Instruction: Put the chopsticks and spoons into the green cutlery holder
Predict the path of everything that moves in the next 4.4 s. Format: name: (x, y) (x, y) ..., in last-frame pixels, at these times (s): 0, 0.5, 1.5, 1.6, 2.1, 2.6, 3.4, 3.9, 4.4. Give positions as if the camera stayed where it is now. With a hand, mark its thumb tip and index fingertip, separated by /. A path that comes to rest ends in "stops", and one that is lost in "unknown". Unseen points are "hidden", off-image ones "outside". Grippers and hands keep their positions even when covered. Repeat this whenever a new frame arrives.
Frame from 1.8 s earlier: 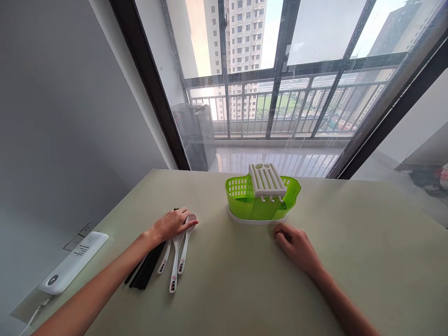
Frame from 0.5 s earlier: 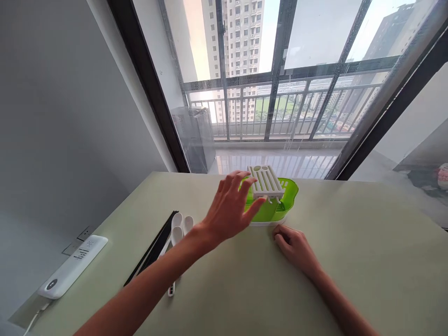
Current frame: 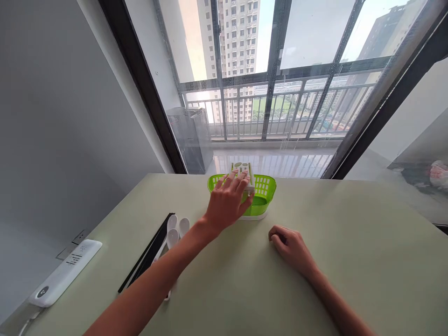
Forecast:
green cutlery holder: (242, 195) (190, 189) (182, 190) stops
left hand: (252, 194)/(252, 181) (184, 184)/(186, 174) (263, 238)/(267, 228) (277, 245)/(285, 245) (276, 242)/(286, 246) (275, 240)/(286, 243) (179, 243)/(181, 237) (154, 242)/(149, 232) (158, 245)/(150, 238)
right hand: (274, 236)/(273, 243) (274, 237)/(273, 245) (261, 252)/(258, 258) (257, 258)/(253, 260) (256, 257)/(251, 258) (256, 257)/(251, 257) (258, 258)/(254, 265) (263, 262)/(259, 268) (266, 264)/(261, 270)

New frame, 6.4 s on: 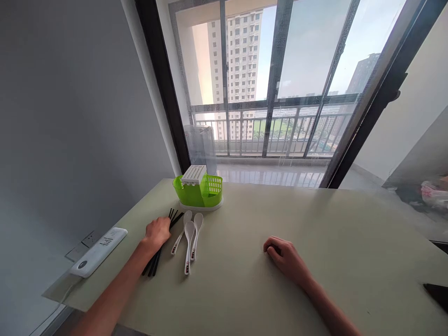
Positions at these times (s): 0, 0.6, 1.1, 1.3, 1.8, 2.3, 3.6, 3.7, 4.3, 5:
bunch of white spoons: (189, 238) (189, 238) (189, 238) (189, 238) (189, 238) (189, 238) (194, 230) (193, 231) (196, 229) (205, 228)
pair of black chopsticks: (161, 241) (164, 230) (197, 245) (232, 250) (249, 244) hidden (255, 259) stops
pair of black chopsticks: (160, 241) (164, 230) (196, 245) (232, 250) (250, 244) hidden (249, 263) stops
pair of black chopsticks: (158, 241) (164, 230) (195, 245) (231, 250) (249, 244) hidden (243, 258) stops
left hand: (165, 234)/(168, 230) (162, 233)/(169, 226) (213, 225)/(211, 231) (245, 235)/(245, 239) (250, 245)/(251, 232) unknown
right hand: (270, 249)/(266, 254) (270, 249)/(266, 254) (270, 248)/(266, 253) (270, 247)/(264, 249) (269, 247)/(261, 245) (267, 247)/(258, 241) (268, 247)/(261, 245) stops

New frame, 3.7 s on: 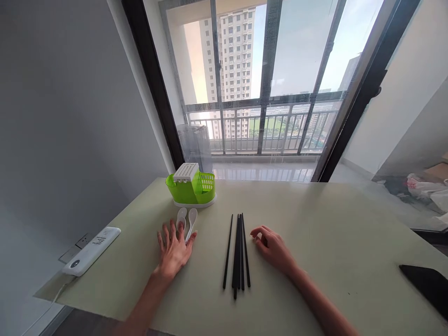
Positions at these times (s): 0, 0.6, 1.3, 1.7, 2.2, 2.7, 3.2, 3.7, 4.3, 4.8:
green cutlery holder: (191, 187) (191, 187) (191, 187) (191, 187) (191, 187) (191, 186) (201, 186) (256, 191) (260, 193) (260, 193)
bunch of white spoons: (186, 228) (188, 226) (197, 225) (255, 231) (273, 236) (275, 262) stops
left hand: (192, 234)/(181, 224) (196, 229)/(187, 220) (195, 233)/(198, 220) (248, 244)/(253, 224) (273, 264)/(276, 239) (215, 182)/(212, 176) (204, 173)/(202, 170) (272, 180)/(265, 173) (220, 194)/(222, 191) (200, 211)/(204, 213)
right hand: (258, 240)/(252, 238) (258, 241)/(252, 239) (258, 240)/(251, 239) (265, 222)/(262, 212) (271, 220)/(267, 219) (269, 221)/(264, 220) (266, 226)/(259, 224) (268, 227)/(261, 228) (266, 228)/(261, 229) (264, 220)/(260, 220)

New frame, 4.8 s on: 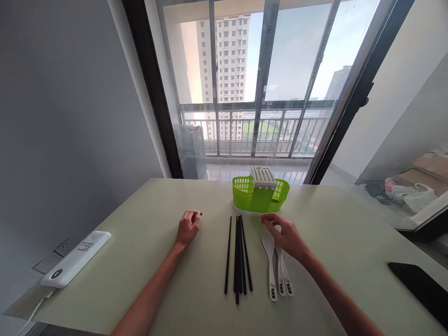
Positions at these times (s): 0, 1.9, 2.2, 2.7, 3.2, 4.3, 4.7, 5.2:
pair of black chopsticks: (245, 256) (246, 246) (268, 203) (248, 178) (245, 184) (221, 218) (223, 220) (245, 156)
left hand: (199, 213)/(202, 215) (204, 220)/(207, 224) (205, 220)/(208, 224) (205, 221)/(207, 225) (209, 221)/(212, 226) (224, 235)/(223, 233) (225, 239)/(224, 237) (220, 227)/(220, 225)
right hand: (265, 222)/(260, 222) (237, 222)/(240, 216) (263, 178)/(266, 186) (247, 162)/(247, 161) (248, 164)/(248, 171) (220, 209)/(222, 212) (220, 194)/(226, 201) (253, 121)/(259, 130)

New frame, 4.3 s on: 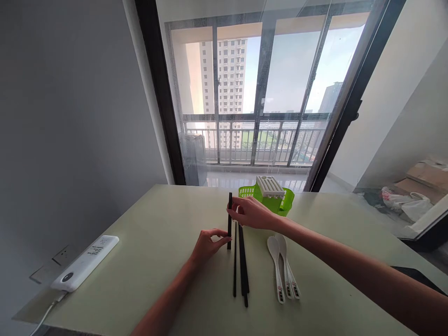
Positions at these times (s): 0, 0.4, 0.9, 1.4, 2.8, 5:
pair of black chopsticks: (230, 221) (232, 222) (254, 162) (254, 183) stops
pair of black chopsticks: (244, 265) (244, 265) (244, 265) (244, 265) (244, 265) (251, 253)
right hand: (229, 212)/(231, 214) (231, 197)/(236, 203) (261, 132)/(265, 139) (254, 166)/(256, 170) (261, 172)/(264, 170) (244, 240)/(248, 243)

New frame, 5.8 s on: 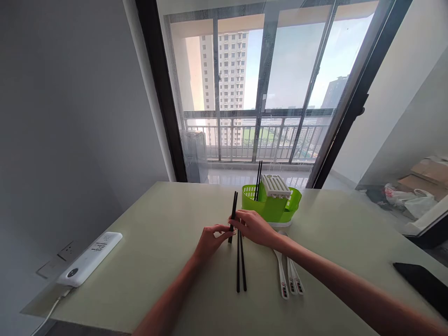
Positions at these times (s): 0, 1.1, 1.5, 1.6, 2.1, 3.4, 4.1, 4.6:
pair of black chopsticks: (233, 217) (261, 159) (255, 180) stops
pair of black chopsticks: (241, 259) (241, 259) (241, 259) (241, 259) (241, 259) (243, 252) (244, 250) (243, 245)
left hand: (234, 233)/(235, 230) (232, 230)/(233, 231) (231, 230)/(232, 235) (231, 230)/(232, 235) (231, 228)/(232, 237) (228, 224)/(229, 230) stops
right hand: (229, 221)/(231, 227) (273, 125)/(274, 135) (255, 158)/(257, 164) (254, 160)/(257, 166) (255, 160)/(256, 158) (235, 247)/(239, 241) (236, 246)/(237, 237) unknown

